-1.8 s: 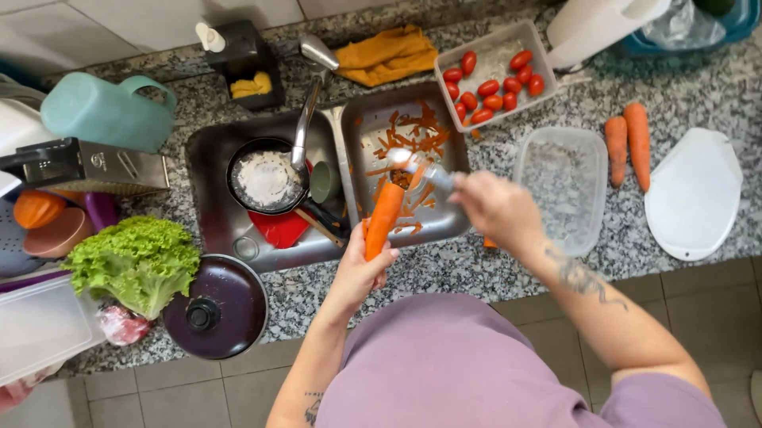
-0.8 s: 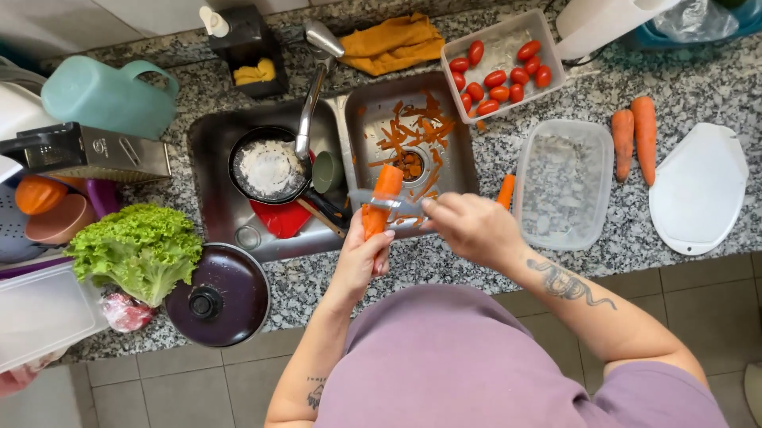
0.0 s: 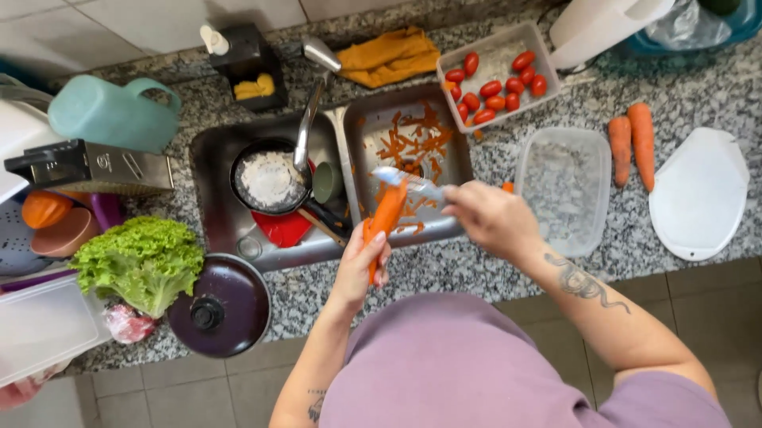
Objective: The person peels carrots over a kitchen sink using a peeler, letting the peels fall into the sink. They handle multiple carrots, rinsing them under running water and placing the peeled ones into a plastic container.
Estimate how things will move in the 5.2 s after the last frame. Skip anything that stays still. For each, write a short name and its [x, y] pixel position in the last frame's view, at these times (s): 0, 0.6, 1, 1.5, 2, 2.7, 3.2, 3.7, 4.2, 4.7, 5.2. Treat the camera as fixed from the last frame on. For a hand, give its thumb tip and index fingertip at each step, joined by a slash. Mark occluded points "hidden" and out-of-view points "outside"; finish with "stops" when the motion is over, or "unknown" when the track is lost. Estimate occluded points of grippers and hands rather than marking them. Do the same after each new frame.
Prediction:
black-handled peeler: [423, 188] [436, 167] [428, 187] [448, 207] [464, 171] [525, 178] [439, 136] [394, 129] [404, 130] [435, 155] [443, 195]
thick peeled carrot: [383, 224] [380, 229] [379, 226] [377, 227] [441, 190] [504, 166] [417, 154] [380, 150] [390, 153] [403, 206] [425, 197]
chrome swivel faucet: [308, 113] [308, 113] [308, 113] [308, 113] [308, 113] [308, 113] [354, 95] [359, 121] [356, 103] stops
left hand: [380, 234]/[384, 218] [372, 231]/[388, 221] [375, 232]/[386, 221] [374, 227]/[383, 218] [423, 196]/[418, 185] [446, 84]/[441, 86] [365, 89]/[351, 111] [323, 48]/[318, 41] [379, 142]/[393, 145] [412, 176]/[410, 185] [433, 221]/[432, 203]
right hand: [447, 209]/[446, 195] [457, 192]/[456, 184] [453, 207]/[447, 196] [455, 203]/[442, 211] [435, 196]/[445, 168] [495, 178]/[510, 157] [413, 163]/[421, 147] [373, 158]/[386, 147] [378, 156]/[392, 135] [430, 170]/[437, 172] [418, 210]/[446, 185]

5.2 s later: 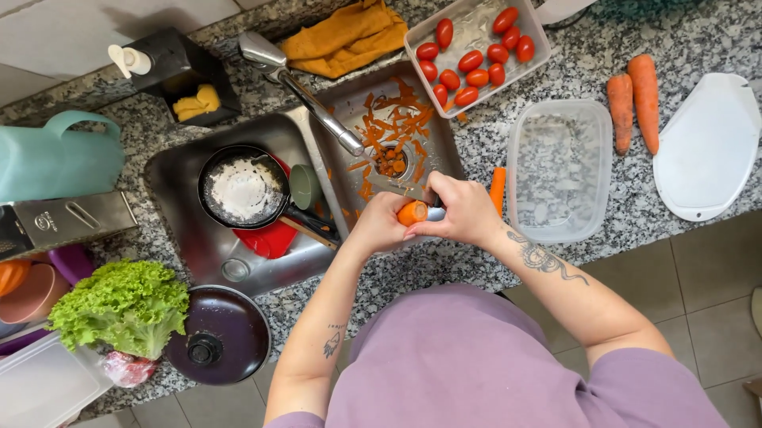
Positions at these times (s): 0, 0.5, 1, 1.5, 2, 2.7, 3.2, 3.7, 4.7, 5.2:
black-handled peeler: [431, 213] [406, 182] [393, 171] [427, 191] [477, 217] [381, 160] [451, 200] [620, 187] [510, 186] [409, 220]
thick peeled carrot: [412, 213] [410, 198] [406, 180] [371, 148] [378, 160] [341, 171] [368, 197] [556, 177] [544, 184] [536, 189]
slim peeled carrot: [497, 191] [497, 191] [497, 191] [497, 191] [497, 191] [358, 161] [428, 191] [564, 160] [569, 188] [569, 188]
long tapered carrot: [645, 101] [645, 101] [645, 101] [645, 101] [645, 101] [645, 101] [645, 101] [645, 101] [435, 212] [399, 243]
left hand: [423, 234]/[420, 213] [416, 211]/[410, 204] [413, 188]/[410, 190] [399, 140]/[383, 140] [382, 138]/[370, 133] [358, 160]/[334, 142] [374, 181]/[355, 173] [551, 193]/[586, 181] [431, 251]/[418, 223] [399, 288]/[381, 262]
right hand: [405, 235]/[433, 201] [406, 211]/[432, 194] [402, 191]/[425, 179] [423, 145]/[406, 170] [488, 243]/[503, 214] [360, 179]/[368, 159] [430, 213]/[450, 202] [598, 181]/[614, 170] [472, 222]/[499, 168] [416, 234]/[426, 249]

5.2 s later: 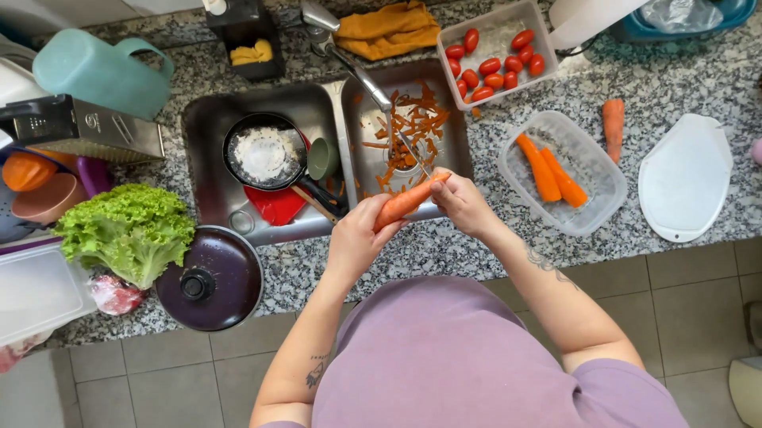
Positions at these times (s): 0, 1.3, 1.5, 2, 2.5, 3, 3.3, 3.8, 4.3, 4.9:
black-handled peeler: [424, 168] [392, 205] [384, 199] [421, 151] [401, 176] [398, 187] [417, 158] [390, 217] [439, 130] [442, 132]
long tapered carrot: [408, 200] [379, 186] [371, 180] [371, 186] [370, 196] [365, 189] [381, 196] [373, 188] [368, 191] [378, 195]
left hand: [406, 224]/[394, 198] [393, 236]/[383, 201] [384, 231]/[379, 198] [387, 217]/[381, 196] [383, 226]/[373, 199] [379, 214]/[368, 196] [387, 232]/[377, 207] [386, 226]/[375, 202] [379, 217]/[379, 201] [388, 229]/[381, 199]
right hand: [429, 178]/[434, 200] [415, 215]/[414, 198] [406, 208]/[404, 190] [440, 169]/[442, 159] [419, 185]/[424, 176] [417, 200]/[418, 194] [434, 173]/[436, 167] [413, 226]/[418, 218] [454, 148]/[456, 136] [456, 148]/[462, 138]

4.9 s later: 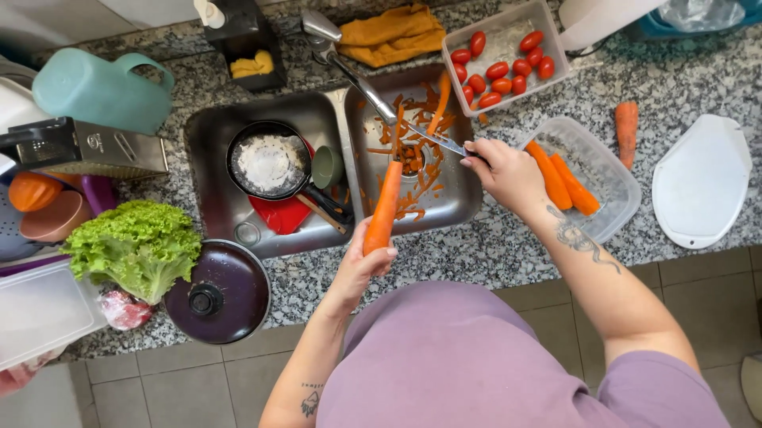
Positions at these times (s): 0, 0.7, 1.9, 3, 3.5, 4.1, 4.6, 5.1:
black-handled peeler: [450, 145] [452, 145] [485, 45] [399, 228] [466, 148] [440, 162] [399, 235] [419, 184]
long tapered carrot: [385, 210] [394, 210] [380, 197] [375, 196] [383, 227] [387, 217] [383, 201] [374, 210]
left hand: [396, 250]/[389, 216] [405, 256]/[396, 220] [395, 232]/[386, 205] [400, 230]/[376, 190] [395, 266]/[383, 228] [400, 257]/[387, 215] [398, 245]/[386, 212] [387, 244]/[378, 208]
right hand: [465, 162]/[470, 151] [469, 160]/[476, 149] [481, 65]/[487, 57] [426, 243]/[416, 222] [481, 167]/[477, 153] [462, 184]/[455, 171] [426, 248]/[422, 233] [443, 201]/[441, 195]

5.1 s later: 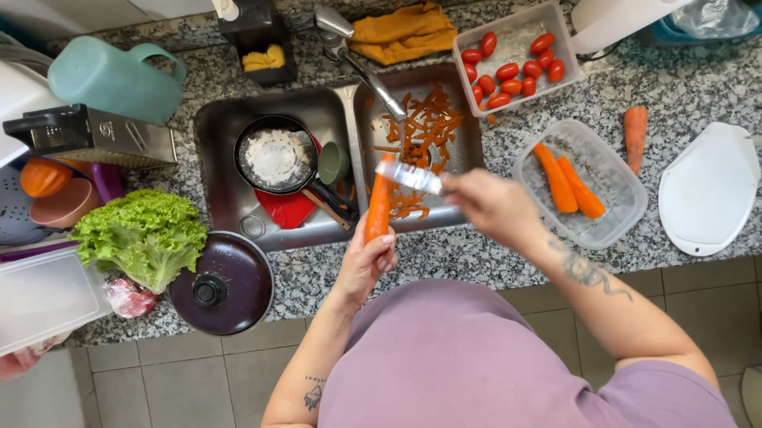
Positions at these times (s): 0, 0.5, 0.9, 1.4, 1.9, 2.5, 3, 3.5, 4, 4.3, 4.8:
black-handled peeler: [425, 181] [450, 139] [435, 164] [408, 202] [417, 172] [431, 158] [407, 188] [420, 174] [419, 185] [449, 156] [421, 185]
long tapered carrot: [380, 204] [389, 204] [391, 205] [395, 202] [384, 207] [385, 205] [382, 210] [389, 214] [387, 209] [386, 212] [382, 225]
left hand: [392, 239]/[383, 203] [387, 242]/[390, 206] [387, 240]/[390, 202] [377, 223]/[387, 201] [387, 229]/[384, 200] [387, 227]/[377, 198] [383, 222]/[386, 203] [389, 222]/[390, 204] [388, 221]/[386, 201] [379, 222]/[383, 204] [367, 217]/[391, 211]
right hand: [448, 198]/[447, 191] [466, 159]/[464, 145] [455, 183]/[449, 174] [432, 217]/[425, 199] [445, 195]/[436, 179] [452, 179]/[448, 163] [436, 203]/[426, 187] [444, 189]/[439, 177] [444, 205]/[439, 188] [466, 179]/[465, 164] [446, 205]/[441, 187]

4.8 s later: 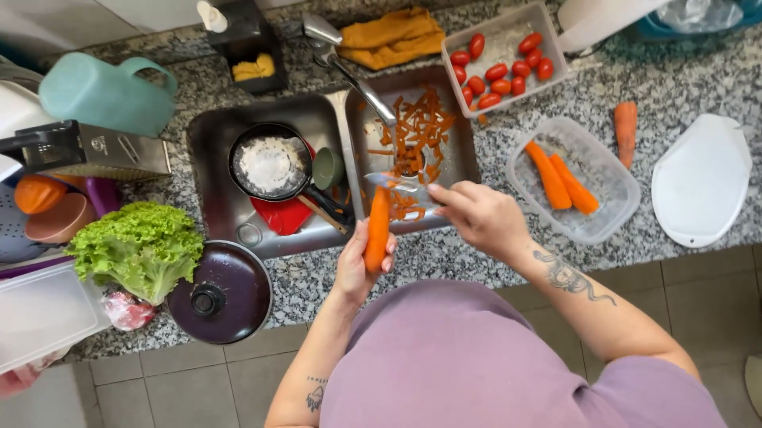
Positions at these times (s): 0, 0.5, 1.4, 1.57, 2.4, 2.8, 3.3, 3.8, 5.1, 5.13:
black-handled peeler: [414, 189] [439, 155] [438, 185] [423, 175] [421, 189] [412, 198] [438, 165] [447, 160] [452, 151] [449, 147]
long tapered carrot: [377, 229] [388, 224] [405, 223] [394, 205] [383, 215] [381, 215] [385, 212] stops
left hand: [361, 222]/[386, 215] [373, 225]/[397, 226] [406, 236]/[416, 221] [400, 221]/[400, 207] [389, 221]/[388, 206] [379, 215]/[387, 209] [383, 220]/[390, 213] [384, 221]/[389, 215] stops
right hand: [439, 209]/[433, 191] [455, 178]/[455, 162] [427, 198]/[417, 177] [442, 198]/[436, 176] [446, 208]/[439, 190] [437, 217]/[431, 196] [455, 181]/[451, 167] [459, 179]/[458, 161] [468, 173]/[468, 151] [463, 179]/[462, 158]

